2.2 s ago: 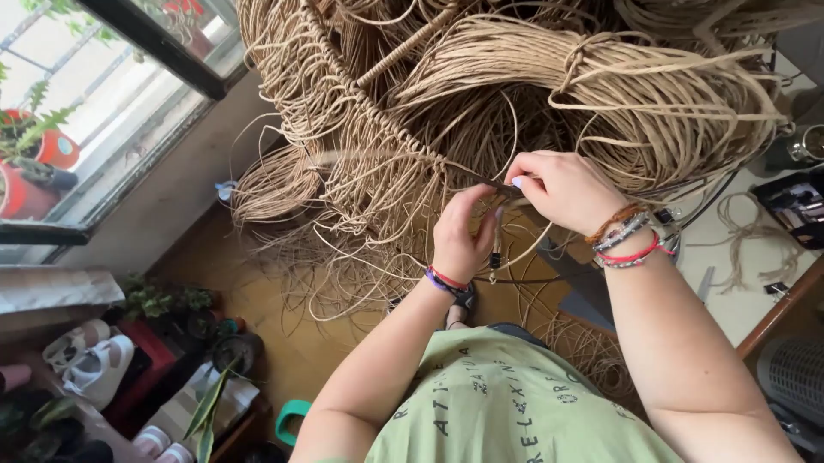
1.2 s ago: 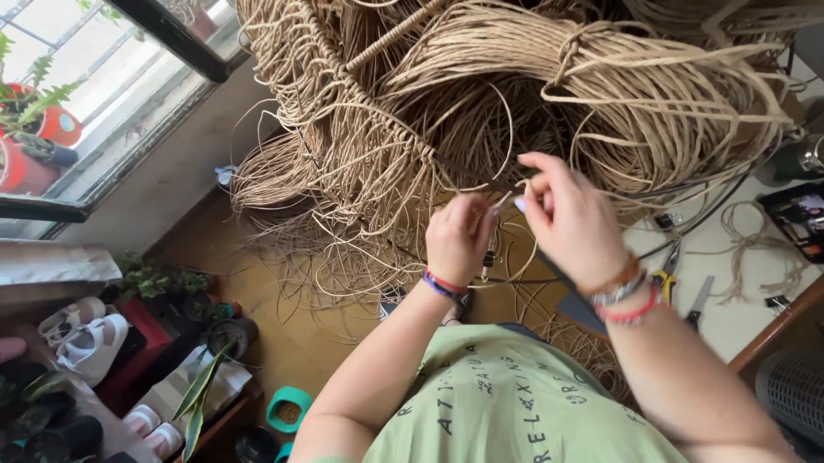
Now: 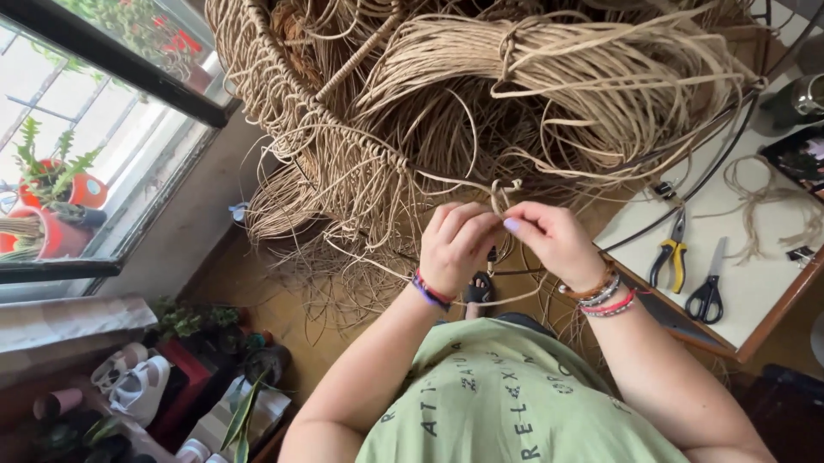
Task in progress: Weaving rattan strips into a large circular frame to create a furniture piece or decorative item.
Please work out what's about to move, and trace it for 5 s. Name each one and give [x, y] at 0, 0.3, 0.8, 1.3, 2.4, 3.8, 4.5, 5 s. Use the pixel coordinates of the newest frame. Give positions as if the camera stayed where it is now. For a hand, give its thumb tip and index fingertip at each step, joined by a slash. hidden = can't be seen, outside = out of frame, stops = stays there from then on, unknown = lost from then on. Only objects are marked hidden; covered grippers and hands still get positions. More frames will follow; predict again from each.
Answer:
tan rattan strand: [497, 210] [495, 216] [492, 225] [492, 234] [467, 233] [430, 217] [411, 227] [408, 226]
left hand: [498, 224]/[501, 216] [491, 249]/[482, 244] [484, 254]/[488, 272] [511, 257]/[515, 251] [492, 305]/[476, 314] [492, 233]/[494, 259] [473, 242]/[469, 257] [418, 291]/[409, 297]
right hand: [508, 216]/[497, 219] [501, 226]/[498, 224] [503, 227]/[499, 226] [504, 225]/[501, 223] [499, 220]/[496, 219] [495, 214]/[488, 215] [480, 222]/[478, 216] [480, 224]/[478, 220]

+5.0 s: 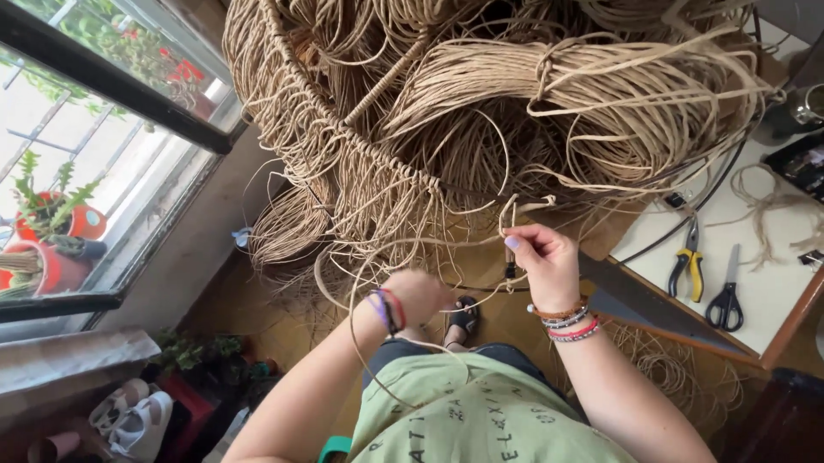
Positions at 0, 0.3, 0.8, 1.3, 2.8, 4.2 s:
tan rattan strand: [431, 242] [498, 218] [510, 205] [512, 216] [501, 211] [448, 239]
left hand: [442, 308]/[433, 314] [488, 205]/[503, 205] [484, 115]/[479, 153] [466, 105]/[464, 141] [506, 223]/[491, 214] [433, 281]/[433, 299]
right hand: [508, 237]/[505, 233] [521, 231]/[512, 220] [521, 234]/[506, 233] [524, 251]/[507, 249] [520, 213]/[518, 193] [439, 252]/[426, 268]

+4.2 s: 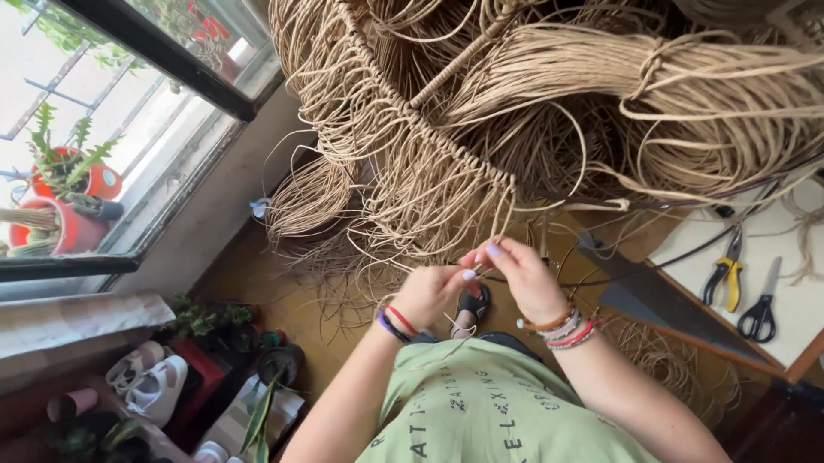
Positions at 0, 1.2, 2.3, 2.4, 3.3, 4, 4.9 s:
long curly tan rattan strand: hidden hidden [711, 384] [711, 384] [735, 412] outside outside
left hand: [475, 273]/[471, 291] [663, 403]/[668, 403] [659, 392]/[676, 392] [650, 379]/[666, 378] [705, 401]/[667, 411] outside outside
right hand: [487, 244]/[472, 259] [639, 402]/[662, 378] [636, 387]/[665, 389] [621, 368]/[648, 371] [688, 418]/[690, 407] outside outside

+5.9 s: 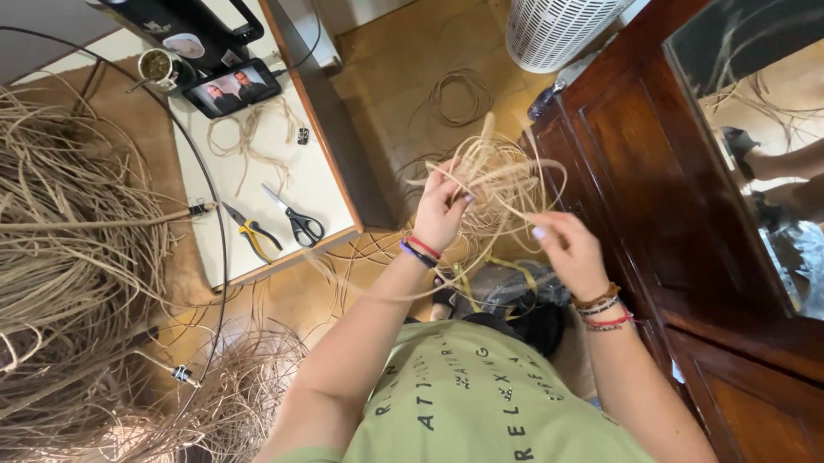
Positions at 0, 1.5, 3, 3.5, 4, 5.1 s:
long curly tan rattan strand: [496, 180] [486, 193] [512, 220] [515, 216] [442, 210] [519, 197]
left hand: [471, 196]/[474, 181] [477, 223]/[498, 198] [461, 210]/[467, 208] [503, 215]/[512, 216] [436, 230]/[431, 259] [416, 257]/[417, 265]
right hand: [538, 233]/[530, 219] [529, 225]/[518, 193] [583, 206]/[557, 206] [585, 219]/[560, 158] [510, 207]/[504, 212] [535, 162]/[550, 172]

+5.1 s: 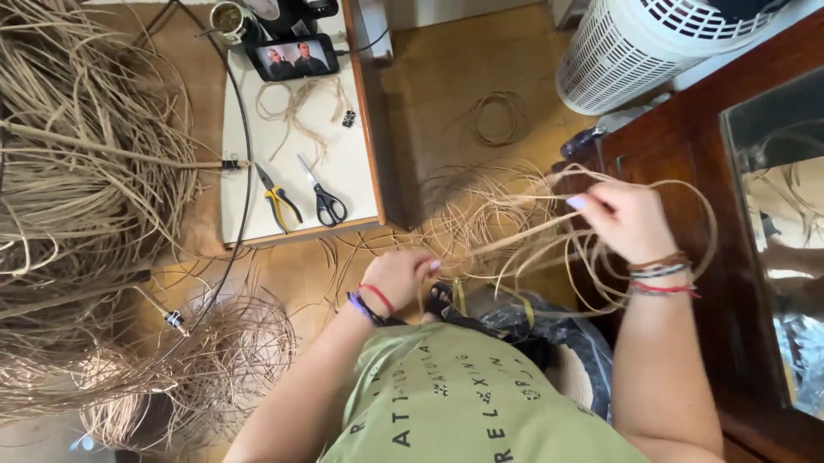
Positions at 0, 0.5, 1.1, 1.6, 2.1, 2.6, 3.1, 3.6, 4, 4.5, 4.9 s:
long curly tan rattan strand: [554, 229] [497, 246] [483, 243] [497, 214] [485, 238] [471, 227] [451, 227] [485, 210] [486, 216] [480, 221] [499, 219]
left hand: [436, 263]/[434, 270] [479, 226]/[486, 223] [462, 222]/[471, 217] [499, 262]/[482, 197] [447, 231]/[447, 228] [453, 247]/[456, 243] [460, 238]/[463, 230] [491, 265]/[490, 211] [468, 230]/[469, 228] [454, 228]/[458, 221] [413, 218]/[416, 211]
right hand: [576, 199]/[588, 212] [518, 227]/[520, 221] [509, 227]/[504, 214] [491, 236]/[489, 233] [528, 232]/[518, 208] [504, 234]/[494, 226] [472, 240]/[458, 227] [477, 245]/[483, 244] [511, 239]/[495, 215] [503, 231]/[506, 180] [534, 215]/[530, 210]

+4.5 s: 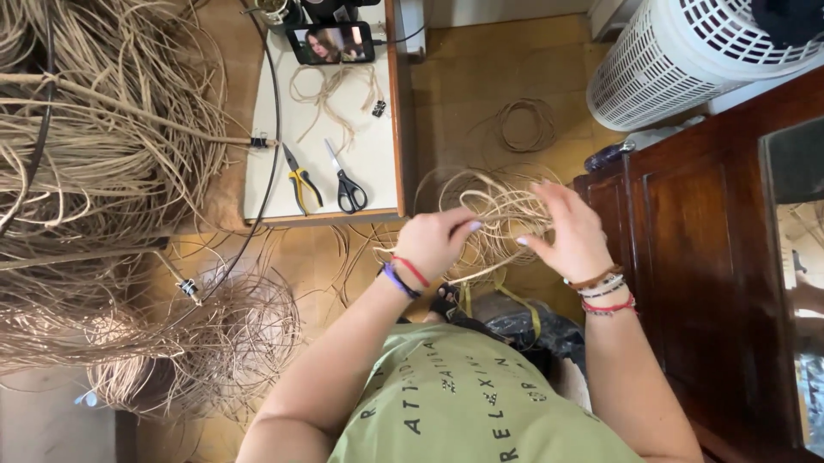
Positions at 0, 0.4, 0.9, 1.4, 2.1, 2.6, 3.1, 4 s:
long curly tan rattan strand: [500, 221] [518, 222] [514, 223] [495, 199] [508, 199] [495, 176] [508, 193] [500, 233]
left hand: [473, 226]/[477, 219] [433, 211]/[436, 205] [495, 237]/[489, 234] [457, 214]/[459, 211] [449, 210]/[452, 207] [437, 248]/[447, 246] [504, 214]/[510, 210] [473, 251]/[479, 255]
right hand: [522, 234]/[531, 183] [553, 222]/[550, 217] [513, 236]/[507, 214] [531, 226]/[536, 185] [521, 217]/[519, 209] [545, 195]/[534, 198] [513, 231]/[501, 234] [527, 201]/[509, 202]

